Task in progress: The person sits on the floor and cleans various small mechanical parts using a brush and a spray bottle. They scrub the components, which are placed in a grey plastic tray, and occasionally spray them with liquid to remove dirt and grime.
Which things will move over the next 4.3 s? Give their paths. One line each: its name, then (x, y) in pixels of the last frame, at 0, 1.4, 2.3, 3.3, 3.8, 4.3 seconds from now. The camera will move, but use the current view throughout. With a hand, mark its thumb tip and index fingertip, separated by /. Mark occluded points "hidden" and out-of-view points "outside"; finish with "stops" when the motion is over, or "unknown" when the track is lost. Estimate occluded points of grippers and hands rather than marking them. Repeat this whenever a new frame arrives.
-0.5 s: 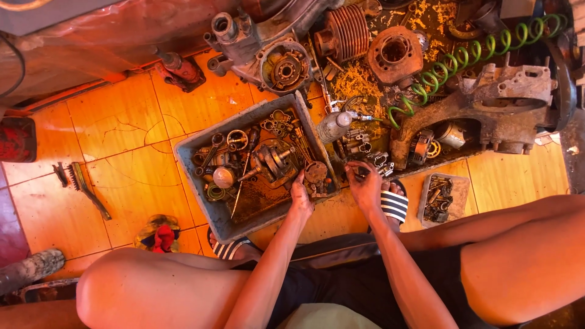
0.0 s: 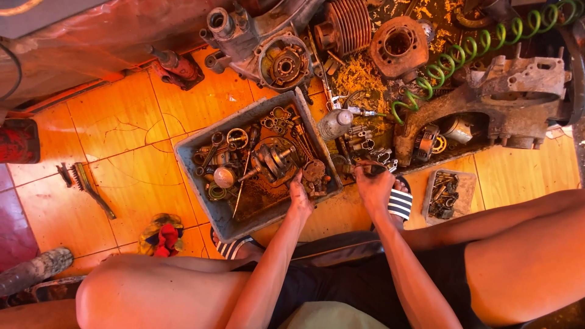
small round grimy metal engine part: (314, 175) (312, 179) (307, 185) (285, 188) (274, 188) (272, 185)
left hand: (308, 175)/(313, 170) (293, 175)/(308, 174) (289, 175)/(310, 174) (260, 178)/(276, 168) (254, 180)/(266, 168) (252, 181)/(260, 166)
right hand: (357, 168)/(358, 170) (346, 176)/(337, 168) (337, 173)/(337, 171) (277, 187)/(273, 183) (276, 199)/(273, 195) (285, 194)/(283, 189)

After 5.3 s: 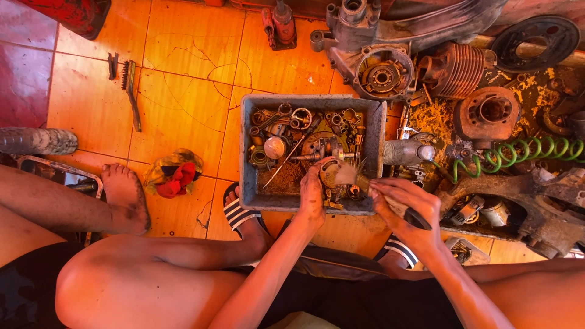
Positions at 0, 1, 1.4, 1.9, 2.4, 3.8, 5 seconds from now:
small round grimy metal engine part: (333, 178) (331, 175) (331, 174) (333, 176) (335, 176) (346, 188) (329, 179)
paintbrush with black-tipped wooden handle: (381, 195) (382, 195) (386, 190) (388, 190) (393, 187) (387, 192) (380, 195)
left hand: (320, 165)/(330, 156) (312, 165)/(321, 166) (309, 165)/(318, 166) (324, 168)/(335, 172) (326, 156)/(346, 169) (335, 168)/(340, 163) (312, 163)/(336, 165)
right hand: (368, 195)/(370, 187) (371, 197)/(371, 192) (372, 191)/(376, 186) (378, 191)/(377, 184) (381, 185)/(383, 180) (375, 184)/(377, 179) (371, 198)/(371, 190)

